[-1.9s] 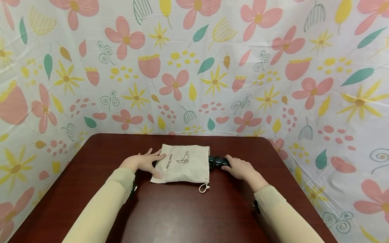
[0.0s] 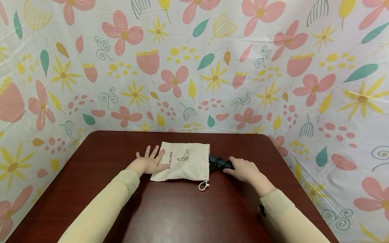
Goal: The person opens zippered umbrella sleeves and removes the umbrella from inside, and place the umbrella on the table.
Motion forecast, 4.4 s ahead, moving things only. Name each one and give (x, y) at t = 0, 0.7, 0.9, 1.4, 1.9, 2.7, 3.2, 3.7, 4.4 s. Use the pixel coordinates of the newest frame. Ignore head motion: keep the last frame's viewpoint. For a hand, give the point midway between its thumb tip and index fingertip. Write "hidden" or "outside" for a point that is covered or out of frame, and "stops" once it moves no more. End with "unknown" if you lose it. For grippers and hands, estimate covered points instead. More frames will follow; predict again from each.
right hand: (233, 166) (233, 161) (233, 160) (232, 158) (232, 157) (235, 162) (236, 163) (236, 163) (236, 159)

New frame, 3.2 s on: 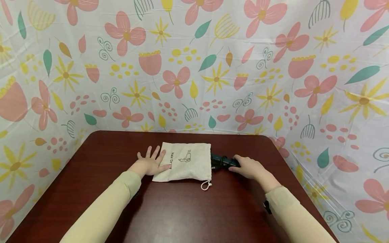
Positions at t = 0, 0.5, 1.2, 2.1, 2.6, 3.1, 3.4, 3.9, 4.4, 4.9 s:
right hand: (237, 164) (237, 164) (237, 160) (237, 156) (237, 155) (239, 158) (240, 160) (241, 164) stops

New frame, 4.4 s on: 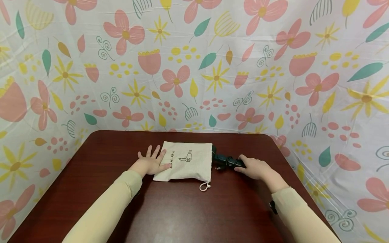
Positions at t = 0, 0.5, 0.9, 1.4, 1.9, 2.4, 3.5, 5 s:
dark green hair dryer: (221, 160) (221, 160) (222, 157) (221, 156) (222, 158) (223, 160) (226, 157) (230, 159)
right hand: (243, 165) (243, 164) (242, 160) (242, 157) (245, 163) (248, 168) (249, 160) (255, 164)

